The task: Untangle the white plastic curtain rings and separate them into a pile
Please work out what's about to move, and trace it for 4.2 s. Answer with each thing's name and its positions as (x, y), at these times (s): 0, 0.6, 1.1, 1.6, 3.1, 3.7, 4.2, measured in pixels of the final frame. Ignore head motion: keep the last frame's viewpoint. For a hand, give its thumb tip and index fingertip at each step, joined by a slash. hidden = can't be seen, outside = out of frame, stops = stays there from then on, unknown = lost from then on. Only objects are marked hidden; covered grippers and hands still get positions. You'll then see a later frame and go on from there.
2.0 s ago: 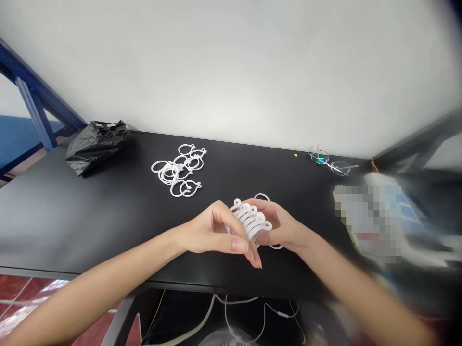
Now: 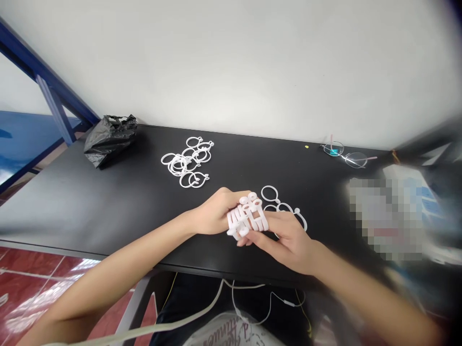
large bunch of white curtain rings: (247, 217) (246, 218) (249, 211) (250, 207) (183, 161) (182, 166) hidden
left hand: (254, 220)/(253, 216) (257, 226)/(255, 223) (251, 216)/(256, 208) (246, 207)/(257, 203) (172, 161)/(176, 167) (180, 163)/(182, 151) (250, 230)/(256, 202)
right hand: (247, 235)/(241, 245) (243, 239)/(244, 250) (233, 243)/(237, 229) (235, 228)/(239, 227) (277, 176)/(272, 175) (294, 167)/(289, 166) (293, 223)/(281, 205)

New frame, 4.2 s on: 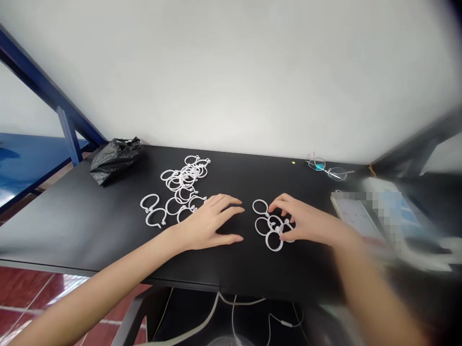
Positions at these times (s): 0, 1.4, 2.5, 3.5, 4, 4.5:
small bunch of white curtain rings: (274, 226) (290, 222) (240, 192) (232, 185) (233, 190) (232, 182)
left hand: (242, 240)/(247, 214) (235, 190)/(233, 188) (238, 179)/(241, 175) (233, 178)/(232, 167) (232, 178)/(237, 168) (253, 222)/(263, 203)
right hand: (283, 234)/(271, 216) (293, 223)/(290, 223) (242, 192)/(245, 190) (245, 198)/(247, 198) (243, 191)/(242, 199) (251, 179)/(231, 205)

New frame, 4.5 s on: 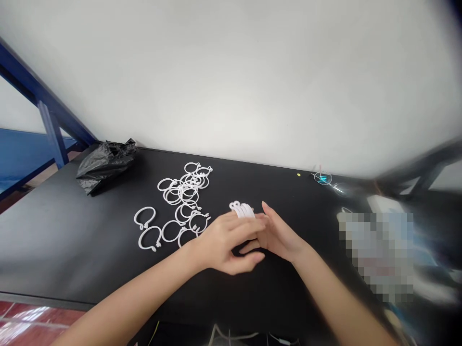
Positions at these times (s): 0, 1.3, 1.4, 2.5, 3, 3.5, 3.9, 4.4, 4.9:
small bunch of white curtain rings: (243, 210) (255, 217) (254, 216) (247, 213) (254, 217) (255, 218) (249, 212) (242, 207) (247, 212)
left hand: (262, 254)/(273, 230) (261, 243)/(261, 249) (261, 243)/(261, 249) (264, 231)/(261, 232) (262, 218)/(264, 222) (261, 237)/(263, 229) (263, 225)/(260, 221) (260, 219)/(254, 216) (261, 229)/(261, 232)
right hand: (259, 200)/(236, 227) (255, 202)/(249, 208) (255, 201)/(246, 208) (252, 206)/(244, 207) (255, 205)/(247, 203) (257, 204)/(247, 201) (247, 211)/(242, 209) (252, 205)/(241, 205) (258, 205)/(251, 218)

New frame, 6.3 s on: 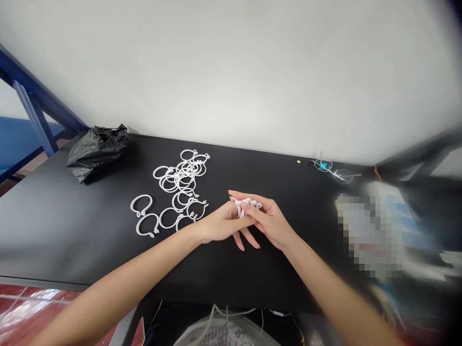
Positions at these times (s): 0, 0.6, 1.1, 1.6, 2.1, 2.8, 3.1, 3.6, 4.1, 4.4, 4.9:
small bunch of white curtain rings: (245, 207) (244, 212) (248, 215) (251, 211) (246, 212) (241, 215) (236, 213) (265, 184) (201, 185) (195, 177) hidden
loose pile of white curtain rings: (179, 185) (179, 185) (179, 185) (179, 185) (179, 185) (179, 185) (179, 185) (179, 185) (179, 185) (179, 185) (191, 191)
left hand: (265, 217)/(266, 226) (255, 224)/(253, 239) (253, 238)/(251, 229) (247, 213)/(248, 210) (239, 213)/(244, 210) (244, 215)/(244, 221) (243, 202)/(236, 222) (199, 176)/(200, 161) (170, 166)/(172, 160) (164, 173)/(166, 166) unknown
right hand: (241, 203)/(232, 195) (252, 237)/(238, 201) (246, 236)/(252, 218) (245, 234)/(247, 225) (240, 210)/(243, 232) (240, 223)/(240, 248) (238, 229)/(235, 249) (253, 192)/(245, 188) (182, 219)/(190, 182) (178, 195)/(195, 187) (175, 169)/(186, 147)

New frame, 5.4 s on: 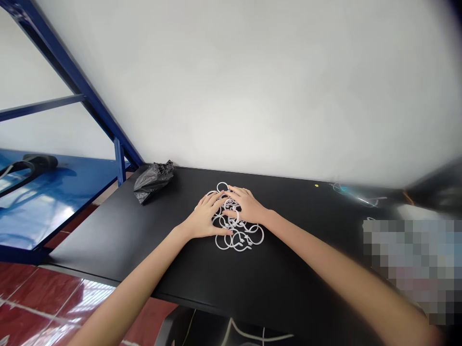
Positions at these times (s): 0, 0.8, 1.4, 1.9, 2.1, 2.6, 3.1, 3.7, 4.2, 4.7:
loose pile of white curtain rings: (234, 219) (271, 225) (268, 226) (262, 226) (263, 223) (264, 223) (269, 217) (264, 213) stops
single white curtain ring: hidden hidden hidden hidden hidden hidden hidden (250, 229) (257, 226) (269, 231)
left hand: (231, 234)/(230, 198) (260, 214)/(258, 204) (262, 234)/(260, 204) (264, 237)/(264, 214) (258, 244)/(255, 212) (256, 262)/(255, 210) (263, 231)/(265, 212) (258, 234)/(259, 233) (266, 232)/(269, 235) (283, 252)/(276, 234)
right hand: (223, 213)/(223, 192) (284, 217)/(281, 203) (271, 260)/(280, 216) (268, 237)/(267, 217) (276, 228)/(276, 215) (270, 215)/(268, 202) (274, 220)/(272, 212) (269, 243)/(271, 240) (272, 235)/(272, 238) (276, 227)/(274, 231)

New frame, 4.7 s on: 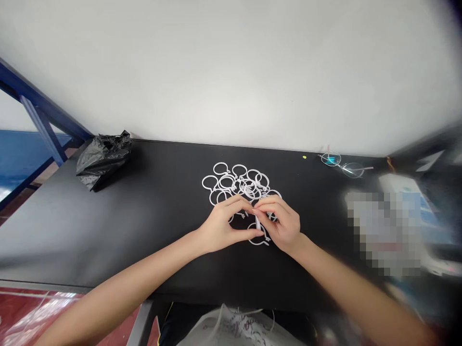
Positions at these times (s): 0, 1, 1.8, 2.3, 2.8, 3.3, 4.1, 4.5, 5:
single white curtain ring: (248, 217) (236, 226) (231, 221) (180, 185) (180, 187) stops
single white curtain ring: (217, 197) (217, 197) (217, 197) (217, 197) (217, 197) (215, 199) (230, 208) (235, 214) (232, 223)
left hand: (263, 236)/(257, 216) (252, 235)/(246, 214) (243, 225)/(238, 210) (190, 184)/(183, 181) (213, 195)/(214, 184) (220, 210)/(226, 193) (238, 221)/(239, 201) (245, 231)/(247, 206) (249, 235)/(247, 218)
right hand: (257, 210)/(254, 215) (255, 231)/(254, 227) (250, 232)/(249, 223) (253, 221)/(247, 220) (255, 219)/(249, 218) (269, 207)/(264, 205) (251, 222)/(247, 203) (251, 219)/(249, 216) (248, 232)/(242, 229)

